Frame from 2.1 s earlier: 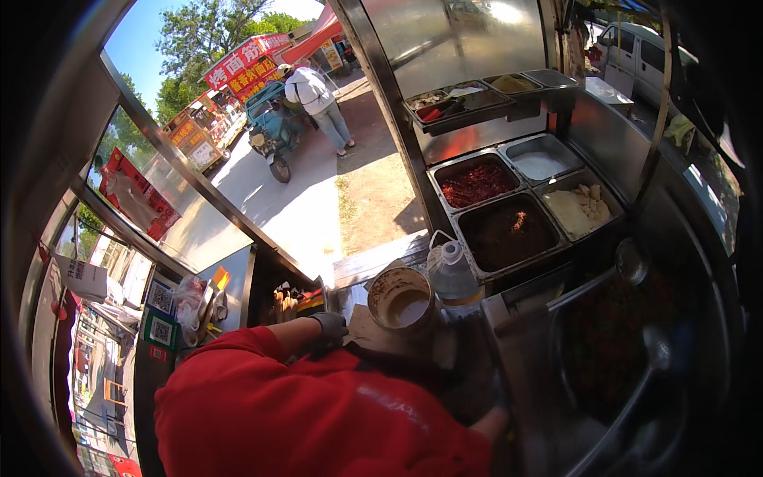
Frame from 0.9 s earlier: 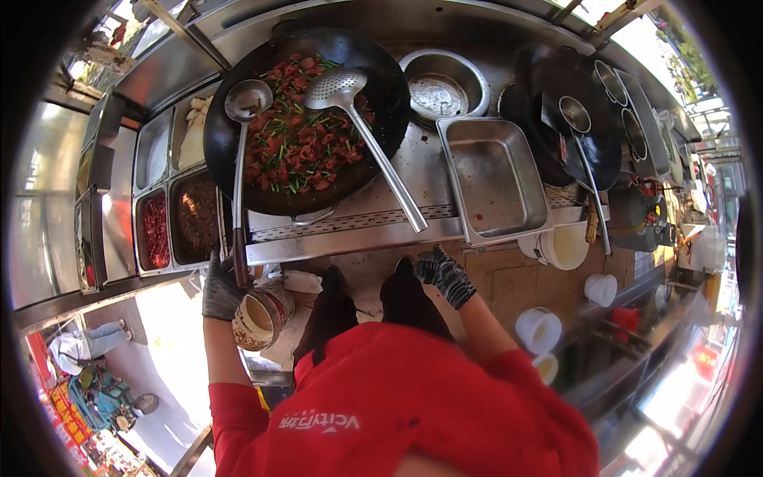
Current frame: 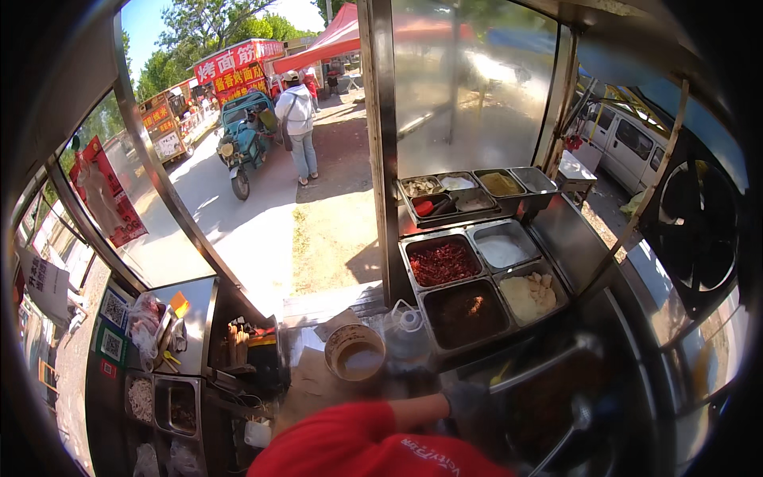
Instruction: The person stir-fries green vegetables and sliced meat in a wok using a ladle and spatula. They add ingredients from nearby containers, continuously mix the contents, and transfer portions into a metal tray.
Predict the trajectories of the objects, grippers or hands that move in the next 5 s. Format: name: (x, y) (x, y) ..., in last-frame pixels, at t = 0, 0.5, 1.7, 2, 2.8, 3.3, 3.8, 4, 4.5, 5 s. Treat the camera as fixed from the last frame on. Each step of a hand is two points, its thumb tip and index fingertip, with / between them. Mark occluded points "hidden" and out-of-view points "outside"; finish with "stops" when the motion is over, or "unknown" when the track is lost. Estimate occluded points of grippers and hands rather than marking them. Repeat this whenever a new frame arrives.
long steel ladle: (539, 367) (531, 373) (523, 335) (545, 351) (533, 378) (537, 345) (528, 368) (528, 355) (527, 362) (514, 362)
perforated steel skimmer: (568, 434) (567, 437) outside outside stops
flat steel spatula with wooden handle: outside outside outside outside outside outside (557, 419) (585, 426) (585, 439) (578, 442)
stir-fried sliced meat and green vegetables: (554, 411) (554, 411) (554, 411) (554, 411) (554, 411) (554, 411) (556, 391) stops
left hand: (478, 404)/(479, 396) (473, 416)/(472, 408) (468, 388)/(470, 378) (481, 417)/(482, 409) (477, 445)/(473, 433) (483, 389)/(483, 374) (467, 399)/(483, 377) (464, 388)/(484, 366) (452, 400)/(475, 377) (445, 406)/(463, 385)
right hand: (530, 435)/(531, 437) (526, 433)/(527, 435) outside outside outside outside (564, 428)/(564, 432) (585, 449)/(588, 454) (584, 463)/(590, 459) (578, 465)/(583, 462)

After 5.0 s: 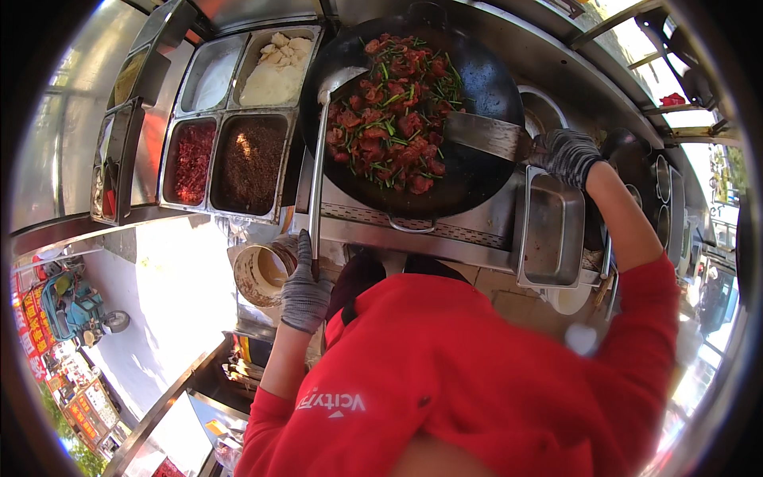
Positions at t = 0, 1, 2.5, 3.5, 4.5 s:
long steel ladle: (320, 149) (366, 102) (296, 155) (337, 122) (316, 128)
flat steel spatula with wooden handle: (491, 137) (486, 144) (466, 142) (463, 150) (493, 127)
stir-fried sliced meat and green vegetables: (391, 117) (416, 106) (396, 141) (411, 111) (398, 120)
left hand: (319, 269)/(305, 235) (349, 202)/(335, 166) (224, 278)/(229, 231) (280, 217)/(282, 177) (294, 253)/(287, 210)
right hand: (519, 166)/(524, 155) (504, 156)/(511, 160) (525, 203)/(511, 176) (473, 200)/(477, 193) (530, 166)/(537, 156)

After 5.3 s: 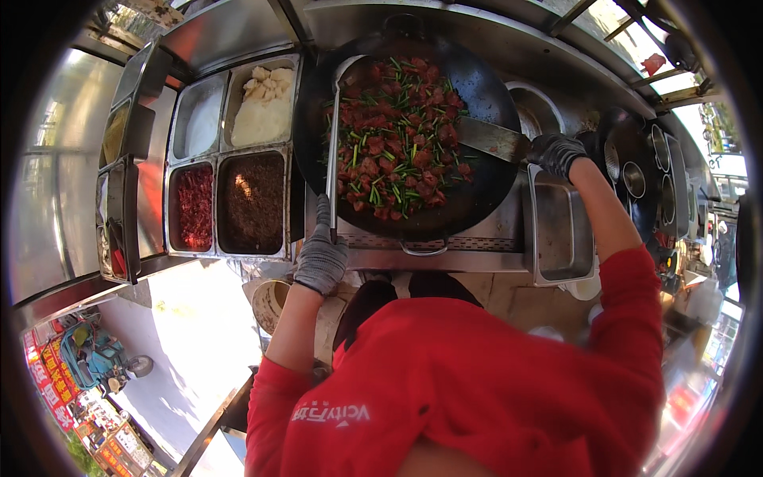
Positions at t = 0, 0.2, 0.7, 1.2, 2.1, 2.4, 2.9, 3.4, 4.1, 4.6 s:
long steel ladle: (334, 134) (350, 153) (339, 171) (338, 169) (367, 141) (331, 142) (322, 158) (331, 178) (357, 137) (349, 164)
flat steel spatula with wooden handle: (494, 141) (451, 139) (438, 151) (423, 175) (448, 147) (511, 149) (511, 152) (465, 142) (459, 157) (450, 186)
stir-fried sliced meat and green vegetables: (396, 135) (395, 140) (395, 142) (399, 132) (409, 127) (407, 138) (401, 151) (402, 150) (418, 133) (429, 135)
left hand: (334, 242)/(319, 199) (343, 269)/(330, 222) (342, 284)/(325, 244) (346, 284)/(328, 247) (357, 251)/(344, 206) (326, 257)/(311, 215) (316, 288)/(304, 245) (336, 298)/(317, 262) (353, 259)/(329, 215) (353, 264)/(319, 245)
right hand: (522, 153)/(531, 151) (467, 155)/(477, 145) (452, 167)/(459, 154) (443, 184)/(440, 178) (465, 154)/(465, 153) (537, 167)/(541, 160) (541, 182)/(541, 170) (496, 167)/(501, 152) (471, 154)/(462, 169) (488, 223)/(480, 238)

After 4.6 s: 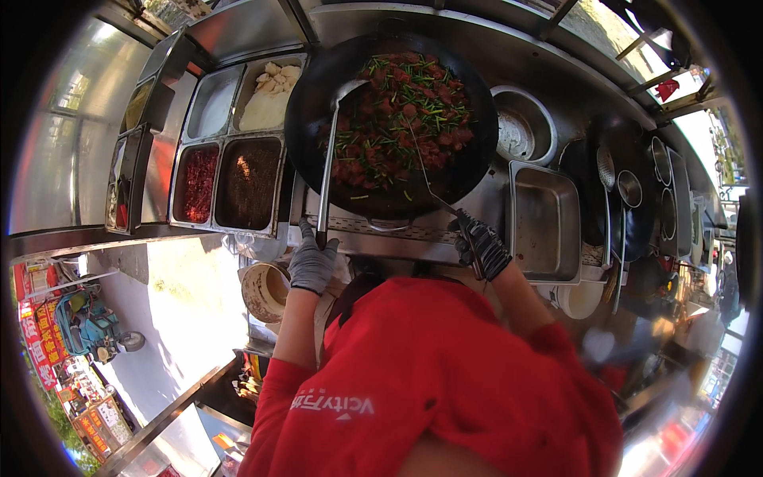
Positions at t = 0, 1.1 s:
long steel ladle: (330, 145) (337, 173)
flat steel spatula with wooden handle: (424, 173) (405, 185)
stir-fried sliced meat and green vegetables: (399, 119) (366, 155)
left hand: (328, 242)/(300, 221) (299, 380)/(289, 372)
right hand: (461, 211)/(453, 226) (433, 214)/(427, 212)

